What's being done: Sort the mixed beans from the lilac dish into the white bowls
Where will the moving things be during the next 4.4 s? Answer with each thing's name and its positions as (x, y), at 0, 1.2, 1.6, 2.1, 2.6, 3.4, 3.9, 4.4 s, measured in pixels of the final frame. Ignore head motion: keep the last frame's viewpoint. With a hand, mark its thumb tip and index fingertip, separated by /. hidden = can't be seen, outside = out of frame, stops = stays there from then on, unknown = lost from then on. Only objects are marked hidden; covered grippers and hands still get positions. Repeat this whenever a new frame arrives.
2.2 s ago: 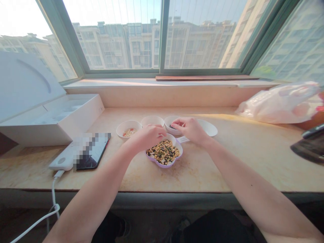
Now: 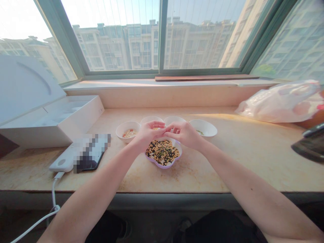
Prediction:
left hand: (166, 130)/(165, 125) (153, 124)/(158, 123) (154, 125)/(158, 124) (150, 123)/(156, 122) (157, 131)/(161, 135) (164, 151)/(170, 156) (162, 149)/(172, 154) (164, 135)/(169, 134)

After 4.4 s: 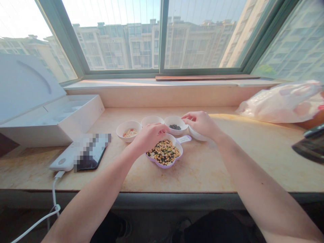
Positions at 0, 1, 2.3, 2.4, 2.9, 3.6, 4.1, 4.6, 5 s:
left hand: (164, 134)/(169, 134) (171, 150)/(173, 150) (168, 130)/(170, 130) (167, 129)/(169, 132) (168, 135)/(171, 126) (172, 157)/(175, 162) (171, 153)/(171, 157) (153, 123)/(152, 129) (153, 124)/(152, 127)
right hand: (182, 120)/(181, 122) (175, 124)/(173, 126) (169, 126)/(170, 136) (168, 127)/(169, 138) (170, 125)/(169, 127) (176, 124)/(174, 120) (176, 123)/(174, 120) (165, 144)/(162, 139) (163, 161)/(157, 157)

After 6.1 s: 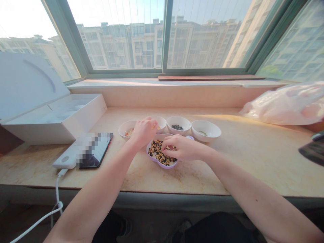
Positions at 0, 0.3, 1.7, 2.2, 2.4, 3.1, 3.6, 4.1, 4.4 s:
yellow bean: hidden hidden hidden (161, 145) (162, 142) (164, 134) hidden hidden hidden
left hand: (156, 125)/(158, 128) (159, 126)/(164, 127) (156, 121)/(156, 121) (156, 121)/(157, 123) (157, 122)/(158, 125) (163, 127)/(166, 131) (161, 124)/(163, 129) (151, 122)/(153, 123) (159, 125)/(162, 128)
right hand: (165, 152)/(163, 157) (164, 141)/(165, 147) (158, 156)/(154, 161) (163, 148)/(159, 150) (164, 145)/(160, 147) (166, 135)/(166, 134) (166, 136)/(164, 136) (164, 149)/(159, 154) (164, 142)/(164, 142)

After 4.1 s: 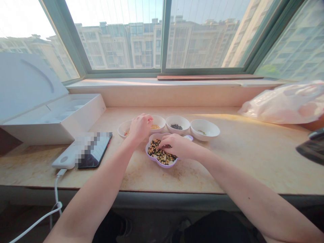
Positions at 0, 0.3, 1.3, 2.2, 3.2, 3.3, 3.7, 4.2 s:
left hand: (150, 121)/(152, 123) (158, 124)/(161, 128) (162, 149)/(168, 154) (133, 128)/(135, 131) (136, 127)/(136, 129) (137, 127)/(136, 129) (137, 127)/(137, 129) (157, 124)/(160, 125)
right hand: (164, 149)/(158, 153) (163, 142)/(163, 142) (169, 132)/(165, 132) (165, 164)/(154, 153) (167, 149)/(158, 150) (166, 148)/(158, 149) (165, 146)/(158, 149) (164, 137)/(162, 130)

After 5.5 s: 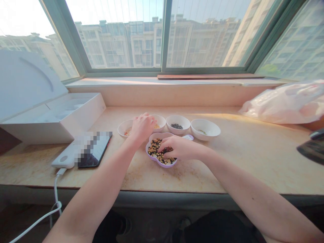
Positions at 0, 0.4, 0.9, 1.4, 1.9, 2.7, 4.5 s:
right hand: (164, 156)/(158, 158) (164, 154)/(160, 158) (162, 147)/(160, 150) (179, 120)/(177, 122) stops

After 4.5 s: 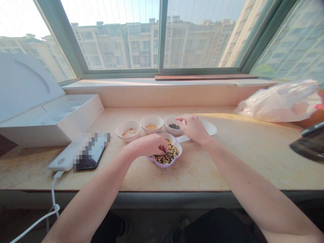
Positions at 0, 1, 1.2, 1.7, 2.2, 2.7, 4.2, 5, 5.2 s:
black bean: hidden (163, 131) (166, 130) (168, 130) (174, 122) hidden hidden hidden hidden
right hand: (178, 122)/(174, 122) (172, 123)/(169, 125) (165, 130)/(168, 139) (165, 131)/(169, 139) (175, 123)/(172, 124) (178, 123)/(174, 122) (166, 142)/(159, 144) (158, 150)/(154, 155) (159, 148)/(154, 154)

